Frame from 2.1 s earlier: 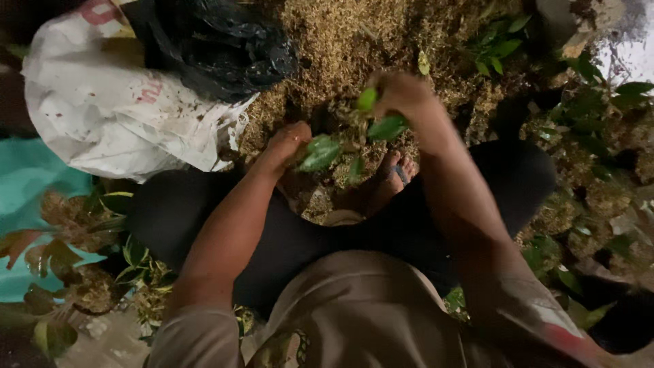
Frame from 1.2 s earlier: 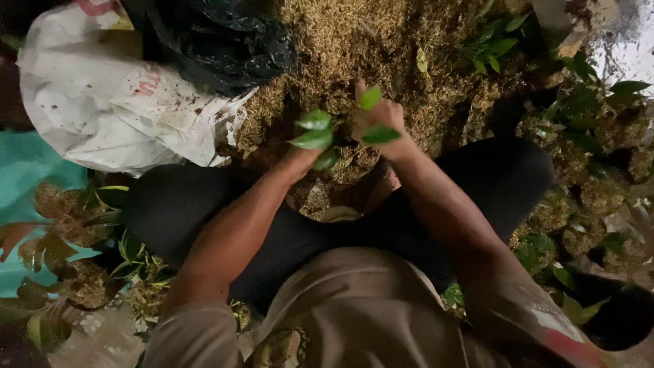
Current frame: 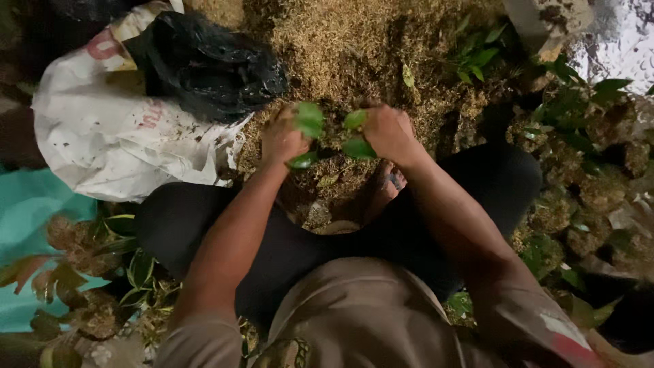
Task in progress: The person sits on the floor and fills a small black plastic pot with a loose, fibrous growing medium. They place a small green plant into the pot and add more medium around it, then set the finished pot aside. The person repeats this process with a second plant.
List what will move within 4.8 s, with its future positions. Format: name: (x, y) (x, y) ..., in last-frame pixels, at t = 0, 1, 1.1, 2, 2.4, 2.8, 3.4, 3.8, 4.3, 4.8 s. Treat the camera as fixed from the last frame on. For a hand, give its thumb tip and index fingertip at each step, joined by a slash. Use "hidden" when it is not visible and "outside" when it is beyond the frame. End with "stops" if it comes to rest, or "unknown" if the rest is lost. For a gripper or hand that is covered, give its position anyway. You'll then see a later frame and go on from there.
green seedling in black plastic pot: (330, 133) (316, 140) (318, 131) (319, 124) (314, 131) (314, 124) (288, 111) (269, 120) (326, 132) (332, 129)
left hand: (317, 132)/(312, 117) (298, 128)/(289, 136) (298, 120)/(284, 118) (300, 128)/(283, 101) (328, 169)/(320, 154) (314, 144)/(302, 137) (254, 89)/(254, 106) (228, 92)/(234, 110) (312, 115)/(296, 136) (326, 140)/(315, 106)
right hand: (366, 122)/(374, 124) (353, 134)/(355, 126) (353, 131)/(354, 112) (366, 122)/(349, 110) (342, 131)/(336, 101) (339, 136)/(333, 100) (335, 152)/(338, 109) (324, 172)/(302, 155) (370, 64)/(359, 64) (393, 63)/(372, 63)

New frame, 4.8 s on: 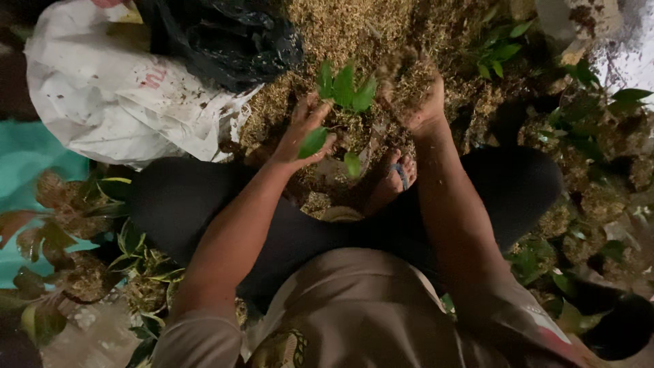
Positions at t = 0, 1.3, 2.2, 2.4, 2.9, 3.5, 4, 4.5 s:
green seedling in black plastic pot: (347, 123) (333, 152) (340, 132) (359, 117) (555, 167) (493, 201) (573, 242) (578, 288)
left hand: (339, 133)/(331, 96) (341, 149)/(349, 141) (317, 123)/(309, 115) (329, 103)/(324, 102) (331, 102)/(327, 96) (330, 105)/(320, 105) (325, 99)/(315, 97) (328, 102)/(324, 96)
right hand: (421, 59)/(397, 57) (372, 127)/(348, 105) (378, 126)/(386, 134) (410, 117)/(413, 137) (577, 192)/(560, 186) (482, 219)/(470, 217) (568, 262)/(558, 251) (575, 300)/(562, 296)

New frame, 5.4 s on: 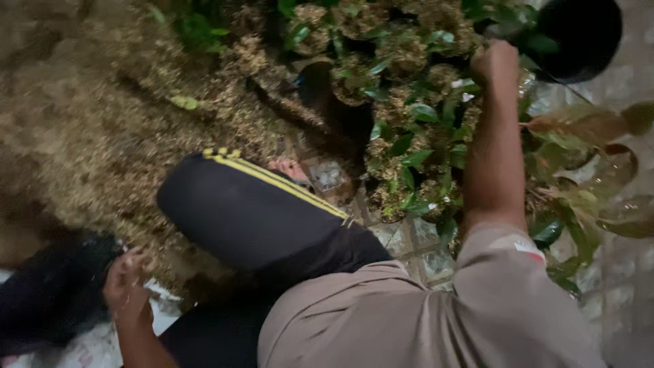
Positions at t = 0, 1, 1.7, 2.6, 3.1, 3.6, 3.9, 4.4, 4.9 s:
small black plastic polybag pot: hidden hidden hidden outside (23, 340) (68, 282) (44, 289) (75, 285) (81, 308)
left hand: (128, 252)/(137, 255) (121, 310)/(113, 296) (68, 318)/(45, 299) outside (83, 345)/(76, 332) (99, 293)/(90, 295) (77, 313)/(28, 337) (87, 314)/(20, 315) (66, 318)/(42, 309)
right hand: (474, 50)/(481, 52) (235, 84)/(245, 90) (125, 276)/(101, 279) (50, 331)/(62, 311) (33, 315)/(46, 290) (83, 281)/(73, 271) (84, 266)/(72, 259) (103, 248)/(75, 249) (97, 295)/(77, 295)

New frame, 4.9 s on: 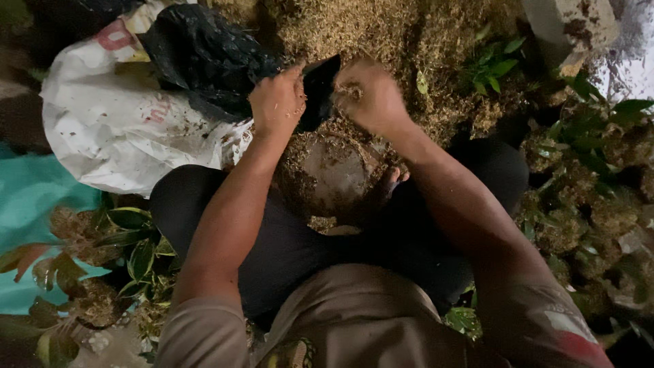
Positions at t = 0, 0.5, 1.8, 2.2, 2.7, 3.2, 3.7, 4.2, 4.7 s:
small black plastic polybag pot: (319, 92) (327, 121) (347, 155) (352, 159) (351, 153) (343, 160) (337, 165) (343, 170) (284, 121)
muddy long-handled hand tool: hidden hidden (478, 123) (452, 137) (472, 134) (399, 78) (380, 83) (466, 131) (456, 146)
left hand: (299, 84)/(305, 63) (314, 108)/(322, 95) (320, 140)/(324, 132) (327, 144)/(336, 135) (323, 141)/(333, 132) (316, 147)/(324, 139) (316, 148)/(324, 144) (318, 155)/(327, 148) (259, 119)/(255, 131)
right hand: (341, 100)/(337, 86) (343, 133)/(343, 126) (463, 134)/(468, 131) (449, 156)/(468, 154) (463, 154)/(470, 150) (415, 96)/(420, 101) (400, 100)/(406, 104) (460, 119)/(487, 125) (378, 159)/(365, 168)

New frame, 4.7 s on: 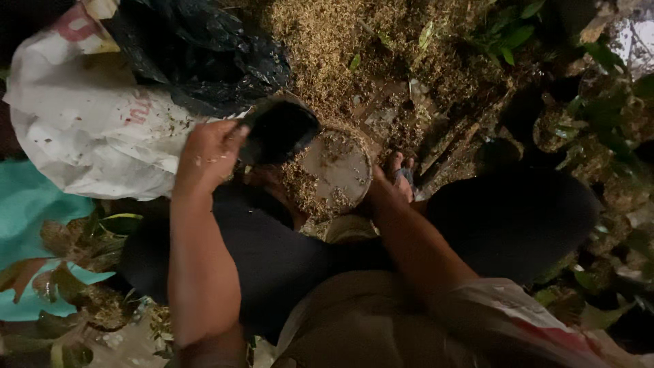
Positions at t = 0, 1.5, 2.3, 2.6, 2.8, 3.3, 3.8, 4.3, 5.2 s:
small black plastic polybag pot: (276, 131) (330, 142) (323, 116) (331, 126) (319, 127) (321, 127) (326, 132) stops
left hand: (247, 132)/(244, 143) (306, 128)/(297, 126) (306, 112)/(292, 122) (313, 114)/(306, 113) (304, 117)/(297, 116) (293, 133)/(291, 103) (315, 117)/(304, 93) (326, 103)/(321, 99) (314, 118)/(296, 106)
right hand: (379, 150)/(365, 159) (333, 84)/(338, 45) (380, 21)/(377, 23) (326, 99)/(332, 76) (321, 137)/(339, 90) (310, 156)/(319, 145) (403, 37)/(394, 28) (393, 62)/(432, 56) (358, 66)/(344, 57)

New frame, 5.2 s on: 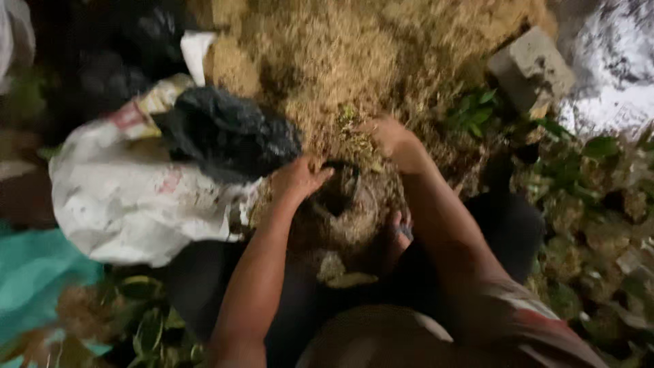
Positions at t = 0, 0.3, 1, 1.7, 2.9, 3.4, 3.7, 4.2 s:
left hand: (325, 176)/(309, 168) (305, 165)/(307, 157) (316, 178)/(305, 163) (315, 188)/(302, 191) (331, 163)/(321, 146) (342, 138)/(342, 134) (340, 133)/(324, 106) (337, 137)/(328, 113)
right hand: (357, 135)/(345, 130) (346, 170)/(337, 143) (355, 180)/(366, 171) (367, 178)/(372, 173) (347, 213)/(349, 197) (410, 146)/(419, 141) (493, 115)/(492, 126) (508, 131)/(515, 135)

